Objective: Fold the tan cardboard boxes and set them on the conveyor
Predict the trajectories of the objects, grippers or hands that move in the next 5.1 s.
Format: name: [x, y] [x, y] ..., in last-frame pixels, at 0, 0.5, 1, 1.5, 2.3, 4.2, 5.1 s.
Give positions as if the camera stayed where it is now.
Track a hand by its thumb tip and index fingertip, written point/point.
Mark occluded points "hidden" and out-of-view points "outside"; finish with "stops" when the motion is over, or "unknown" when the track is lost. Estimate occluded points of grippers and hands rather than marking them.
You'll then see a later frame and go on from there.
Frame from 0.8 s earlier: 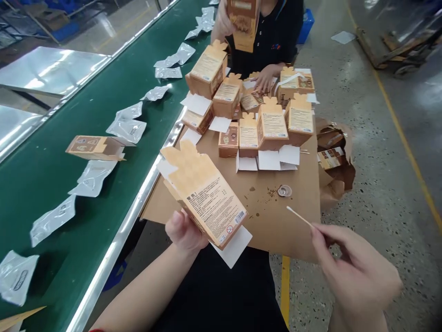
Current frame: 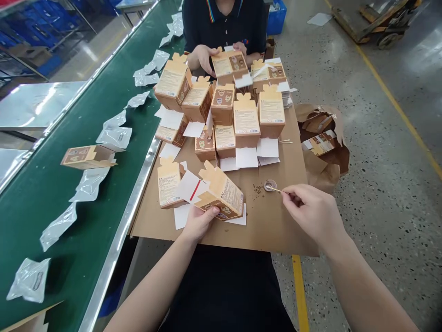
cotton swab: [276, 189] [251, 219] [250, 220] [270, 220] [278, 226] hidden [280, 189]
tan cardboard box: [220, 193] [218, 194] [219, 195] [231, 215] [231, 213] [125, 82] [125, 82]
tan cardboard box: [170, 184] [170, 184] [170, 184] [170, 184] [170, 184] [171, 198] [184, 187]
left hand: [218, 205]/[212, 180] [214, 205]/[208, 177] [214, 209]/[211, 182] [229, 232]/[229, 196] [232, 228]/[232, 203] [171, 201]/[175, 191] [200, 199]/[190, 189]
right hand: [285, 195]/[281, 203] [261, 220]/[256, 229] [259, 221]/[256, 230] [283, 227]/[277, 235] [291, 234]/[285, 241] unknown

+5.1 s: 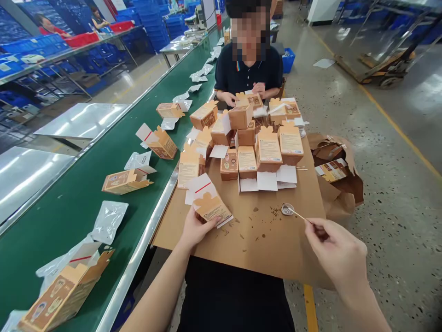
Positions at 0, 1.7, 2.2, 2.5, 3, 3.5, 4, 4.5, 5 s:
cotton swab: [298, 214] [259, 243] [249, 238] [267, 230] [300, 215] [291, 212] [229, 230] [227, 231] [250, 241]
tan cardboard box: [209, 203] [180, 226] [94, 241] [141, 163] stops
tan cardboard box: [189, 167] [189, 167] [189, 167] [189, 167] [188, 184] [204, 203] [207, 203] [207, 204] [213, 213]
left hand: [219, 216]/[208, 205] [196, 231]/[177, 222] [135, 235]/[102, 238] [126, 253]/[101, 254] [193, 190]/[190, 180] [214, 213]/[202, 201] [217, 214]/[204, 203] [218, 217]/[204, 205] [225, 225]/[211, 207]
right hand: [304, 223]/[298, 227] [269, 250]/[267, 259] [258, 244]/[257, 252] unknown

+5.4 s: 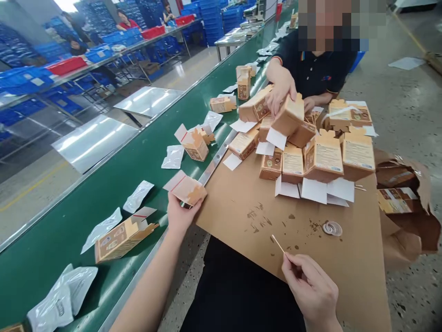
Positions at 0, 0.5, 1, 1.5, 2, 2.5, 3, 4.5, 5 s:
cotton swab: [278, 244] [288, 245] [324, 255] [335, 233] [279, 237] [256, 234] [280, 250] [309, 254] [345, 247]
tan cardboard box: [188, 190] [171, 174] [187, 160] [187, 160] [187, 160] [187, 160] [187, 160] hidden hidden
tan cardboard box: [244, 143] [244, 143] [247, 144] [225, 189] [246, 201] [245, 204] [248, 211] [182, 165] [182, 165]
tan cardboard box: [289, 115] [289, 115] [289, 115] [289, 115] [289, 115] [289, 115] [289, 115] [243, 176] [248, 212]
left hand: [205, 200]/[184, 191] [187, 184]/[146, 177] [246, 144]/[239, 137] [231, 200]/[225, 187] [252, 216]/[232, 196] [252, 220]/[236, 202] [252, 226]/[237, 204] [245, 179]/[236, 180] [226, 210]/[228, 198]
right hand: [289, 255]/[284, 264] [298, 256]/[294, 265] [341, 267]/[333, 271] [344, 236]/[336, 245] [294, 247]/[288, 254] [266, 239]/[262, 254] [288, 259]/[283, 270] [322, 270]/[320, 272] [366, 260]/[353, 263]

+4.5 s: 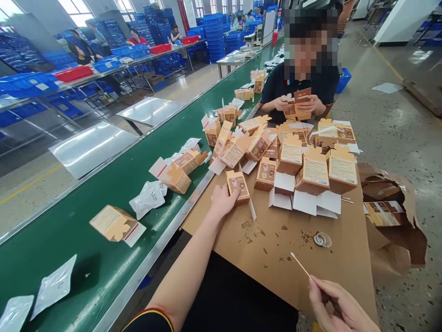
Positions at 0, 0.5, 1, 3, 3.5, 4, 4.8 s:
cotton swab: [301, 266] [335, 258] [325, 242] [279, 269] [310, 263] [342, 256] [279, 241]
tan cardboard box: [238, 186] [239, 221] [243, 214] [157, 206] [174, 179] stops
tan cardboard box: [235, 150] [235, 150] [235, 150] [235, 150] [235, 150] [234, 167] [234, 194]
left hand: [240, 188]/[231, 189] [221, 219]/[223, 207] [226, 222]/[231, 205] [172, 208]/[152, 203] [174, 200]/[150, 192] unknown
right hand: [313, 282]/[311, 285] [353, 272]/[343, 275] [335, 247]/[328, 254] [290, 281]/[289, 292] unknown

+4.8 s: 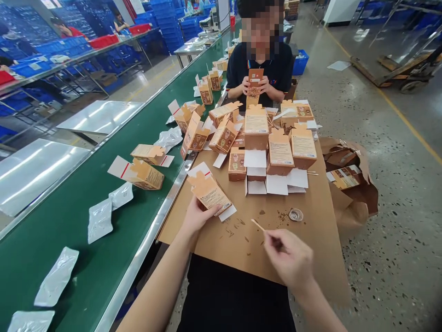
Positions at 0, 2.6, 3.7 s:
cotton swab: [259, 226] [316, 239] [240, 230]
tan cardboard box: [209, 192] [177, 122] [177, 122]
tan cardboard box: hidden [177, 126] [219, 198]
left hand: [222, 205]/[210, 194] [195, 138]/[178, 121] [224, 206]/[216, 196]
right hand: [270, 231]/[264, 237] [330, 249]/[324, 255] [247, 232]/[243, 244]

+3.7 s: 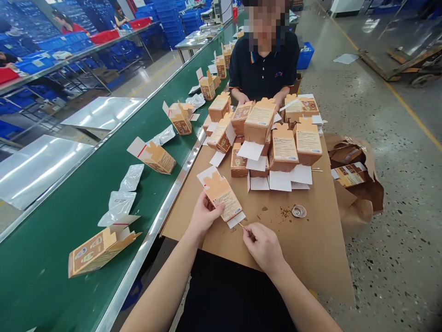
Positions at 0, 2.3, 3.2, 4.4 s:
cotton swab: [242, 226] [320, 227] [265, 225] [252, 235]
tan cardboard box: [221, 194] [151, 145] stops
tan cardboard box: [222, 134] [221, 136] [209, 196] [198, 208]
left hand: [226, 202]/[218, 192] [219, 144]/[215, 144] [219, 209]/[209, 192] [211, 220]/[197, 203]
right hand: [249, 227]/[246, 239] [333, 239]/[328, 241] [277, 232]/[272, 238] [264, 242]/[260, 252]

